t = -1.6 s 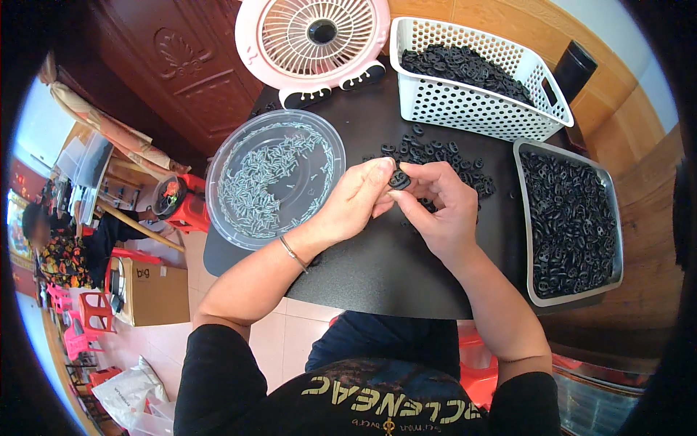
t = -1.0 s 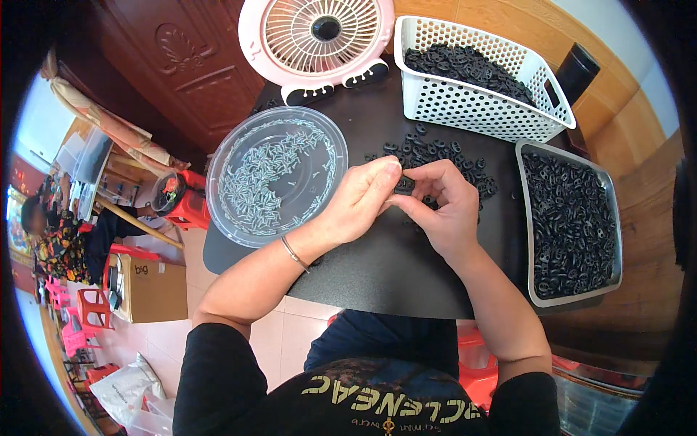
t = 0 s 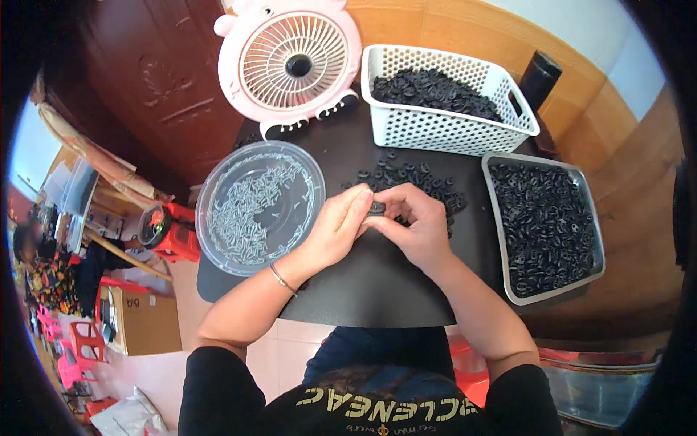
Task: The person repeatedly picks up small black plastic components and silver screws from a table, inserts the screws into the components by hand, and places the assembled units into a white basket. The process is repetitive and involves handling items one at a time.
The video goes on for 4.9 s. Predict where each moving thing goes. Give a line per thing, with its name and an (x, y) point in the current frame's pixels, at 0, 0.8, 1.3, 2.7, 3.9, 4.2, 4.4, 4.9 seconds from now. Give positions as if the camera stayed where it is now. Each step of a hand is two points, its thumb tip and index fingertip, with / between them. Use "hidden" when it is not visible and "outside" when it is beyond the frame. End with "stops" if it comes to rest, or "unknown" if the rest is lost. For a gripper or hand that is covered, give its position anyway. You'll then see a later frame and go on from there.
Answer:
black plastic oval buckle: (376, 208) (524, 72) hidden hidden hidden hidden hidden hidden
small silver screw: hidden hidden hidden hidden (338, 186) (373, 181) (369, 185) (369, 192)
left hand: (369, 192)/(362, 217) (377, 198)/(370, 202) (313, 160)/(311, 150) (256, 206)/(259, 188) (326, 185)/(320, 184) (367, 184)/(368, 173) (363, 189)/(366, 178) (364, 193)/(365, 181)
right hand: (370, 222)/(377, 199) (529, 77)/(532, 62) (430, 160)/(427, 151) (384, 210)/(381, 203) (369, 229)/(358, 218) (377, 216)/(373, 207) (388, 208)/(385, 201) (391, 206)/(390, 196)

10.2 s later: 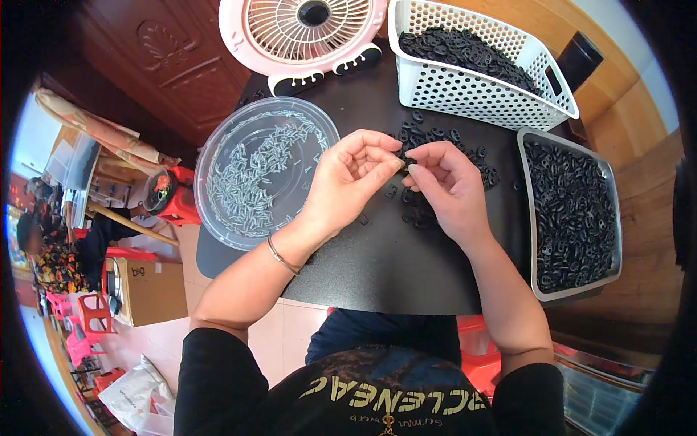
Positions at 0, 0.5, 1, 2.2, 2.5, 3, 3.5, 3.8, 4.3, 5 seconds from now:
small black plastic insert: (406, 161) (409, 165) (400, 168) (402, 173) (407, 170) (402, 172) (402, 170) (400, 174) (404, 171) (406, 173)
left hand: (395, 164)/(396, 147) (400, 167)/(400, 158) (399, 176)/(395, 167) stops

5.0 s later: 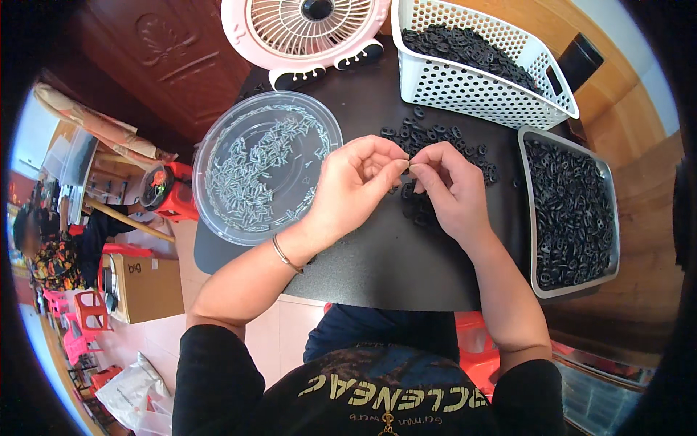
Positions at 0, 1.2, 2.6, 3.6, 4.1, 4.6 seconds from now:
small black plastic insert: (408, 168) (431, 148) (418, 148) (413, 151) (409, 153) (416, 153)
left hand: (400, 163)/(401, 159) (402, 193)/(404, 180) (389, 149)/(398, 140) (398, 162)/(405, 136) stops
right hand: (415, 169)/(417, 164) (437, 146)/(428, 133) (425, 154)/(418, 137) (425, 157)/(420, 148) (420, 165)/(420, 149) (426, 158)/(422, 147)

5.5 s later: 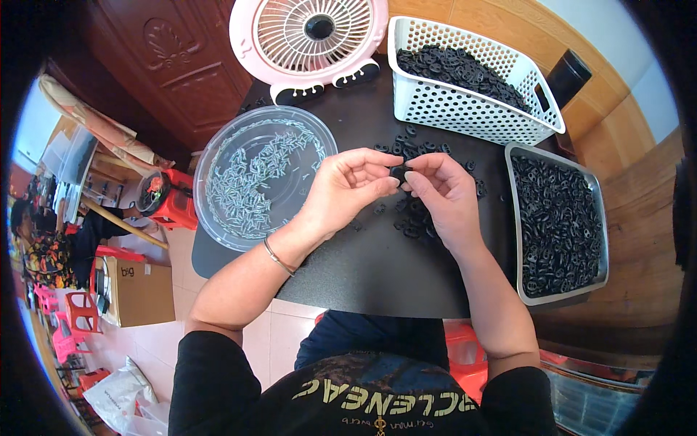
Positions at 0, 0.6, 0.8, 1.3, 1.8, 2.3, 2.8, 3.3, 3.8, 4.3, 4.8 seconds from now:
small black plastic insert: (404, 172) (402, 173) (401, 174) (402, 175) (404, 171) (417, 170) (413, 158) (400, 163) (403, 176) (401, 181) (397, 184)
black plastic oval ring: (399, 173) (398, 174) (397, 175) (401, 176) (404, 171) (417, 170) (413, 158) (400, 163) (403, 176) (401, 181) (397, 184)
left hand: (395, 184)/(399, 161) (394, 184)/(400, 162) (393, 185)/(399, 163) (398, 187)/(403, 165) (403, 185)/(404, 167) (412, 185)/(406, 171) (406, 171)/(404, 158) (389, 165)/(394, 149) (392, 179)/(396, 167) (387, 178)/(393, 174) (386, 181)/(387, 172)
right hand: (411, 176)/(411, 166) (411, 178)/(412, 169) (410, 179)/(412, 171) (407, 178)/(410, 169) (413, 177)/(416, 165) (424, 170)/(424, 163) (424, 161)/(421, 151) (403, 179)/(406, 151) (404, 192)/(407, 163) (400, 196)/(404, 170) (396, 201)/(399, 175)

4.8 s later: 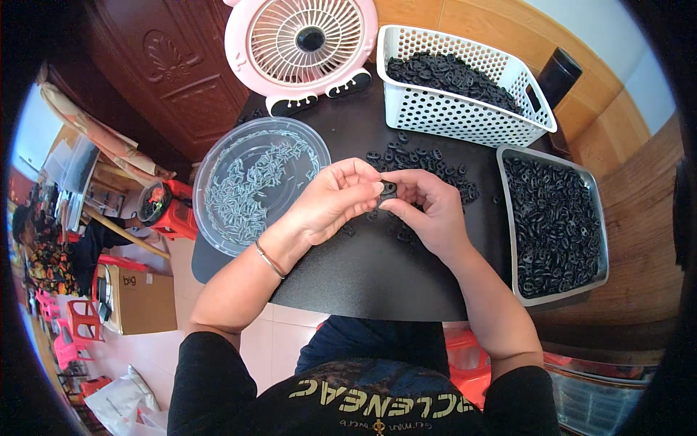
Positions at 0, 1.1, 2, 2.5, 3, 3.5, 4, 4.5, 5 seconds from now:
left hand: (377, 186)/(377, 178) (378, 182)/(378, 173) (377, 184)/(378, 181) (377, 185)/(375, 179) (380, 192)/(379, 182) (377, 188)/(378, 176) (379, 189)/(379, 177) (368, 164)/(370, 165) (358, 153)/(372, 168)
right hand: (387, 206)/(389, 180) (393, 195)/(389, 172) (394, 199)/(387, 174) (387, 205)/(385, 176) (388, 211)/(391, 185) (387, 208)/(388, 180) (388, 207)/(391, 185) (398, 176)/(404, 154) (429, 209)/(423, 196)

